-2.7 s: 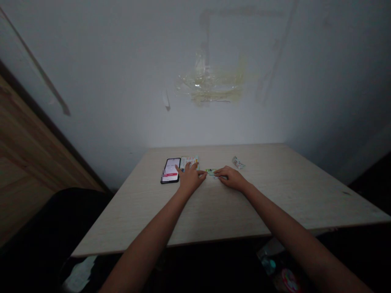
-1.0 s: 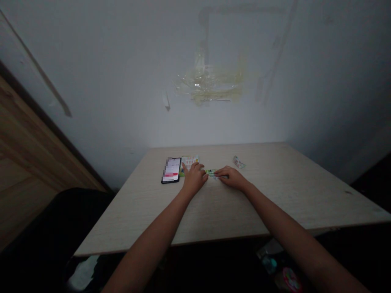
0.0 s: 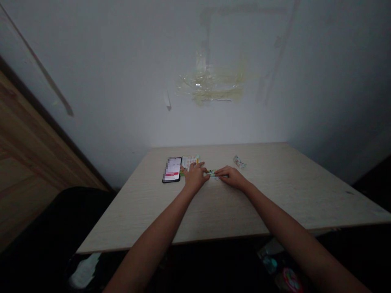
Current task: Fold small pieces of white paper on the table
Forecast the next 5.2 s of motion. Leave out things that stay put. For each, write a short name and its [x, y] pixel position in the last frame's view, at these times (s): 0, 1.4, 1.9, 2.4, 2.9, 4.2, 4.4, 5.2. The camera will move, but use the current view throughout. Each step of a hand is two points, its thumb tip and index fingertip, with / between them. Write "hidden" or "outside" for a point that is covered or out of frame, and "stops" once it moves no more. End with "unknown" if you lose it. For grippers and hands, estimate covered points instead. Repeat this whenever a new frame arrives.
left hand: [209, 175]/[209, 174] [217, 180]/[210, 173] [216, 179]/[217, 177] [212, 176]/[212, 173] [209, 173]/[208, 170] [209, 174]/[206, 173] [212, 175]/[207, 173] [216, 179]/[208, 172]

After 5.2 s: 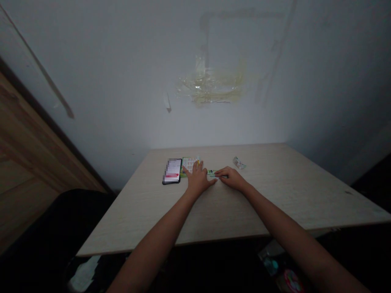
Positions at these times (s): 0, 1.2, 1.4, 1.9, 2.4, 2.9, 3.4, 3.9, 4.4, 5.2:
left hand: [216, 180]/[208, 174] [210, 174]/[208, 172] [208, 173]/[207, 171] [210, 176]/[208, 172] [214, 178]/[215, 175] [212, 177]/[213, 174] [210, 177]/[212, 173] [212, 178]/[213, 174] stops

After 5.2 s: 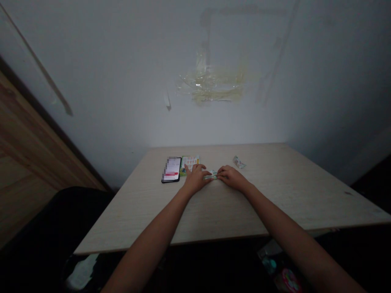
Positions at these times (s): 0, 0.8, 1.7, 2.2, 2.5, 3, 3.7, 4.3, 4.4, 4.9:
right hand: [218, 178]/[216, 178] [217, 176]/[216, 176] [218, 173]/[217, 174] [218, 173]/[217, 173] [218, 173]/[217, 172] [219, 172]/[219, 171] [218, 173]/[219, 171] [217, 173]/[218, 172] [217, 172]/[218, 171] [220, 170]/[217, 167]

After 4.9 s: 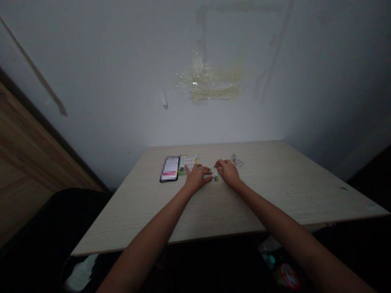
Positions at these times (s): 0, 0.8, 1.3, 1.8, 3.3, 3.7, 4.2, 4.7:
right hand: [218, 168]/[215, 166] [215, 172]/[215, 166] [214, 174]/[215, 167] [215, 178]/[214, 167] [216, 171]/[215, 170] [217, 168]/[216, 167] [217, 169]/[215, 166] [217, 173]/[216, 173]

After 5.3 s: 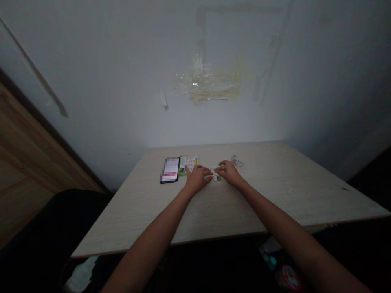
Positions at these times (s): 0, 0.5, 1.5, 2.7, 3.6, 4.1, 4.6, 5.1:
right hand: [216, 171]/[216, 170] [216, 169]/[213, 165] [216, 173]/[215, 168] [216, 181]/[215, 170] [217, 170]/[216, 169] stops

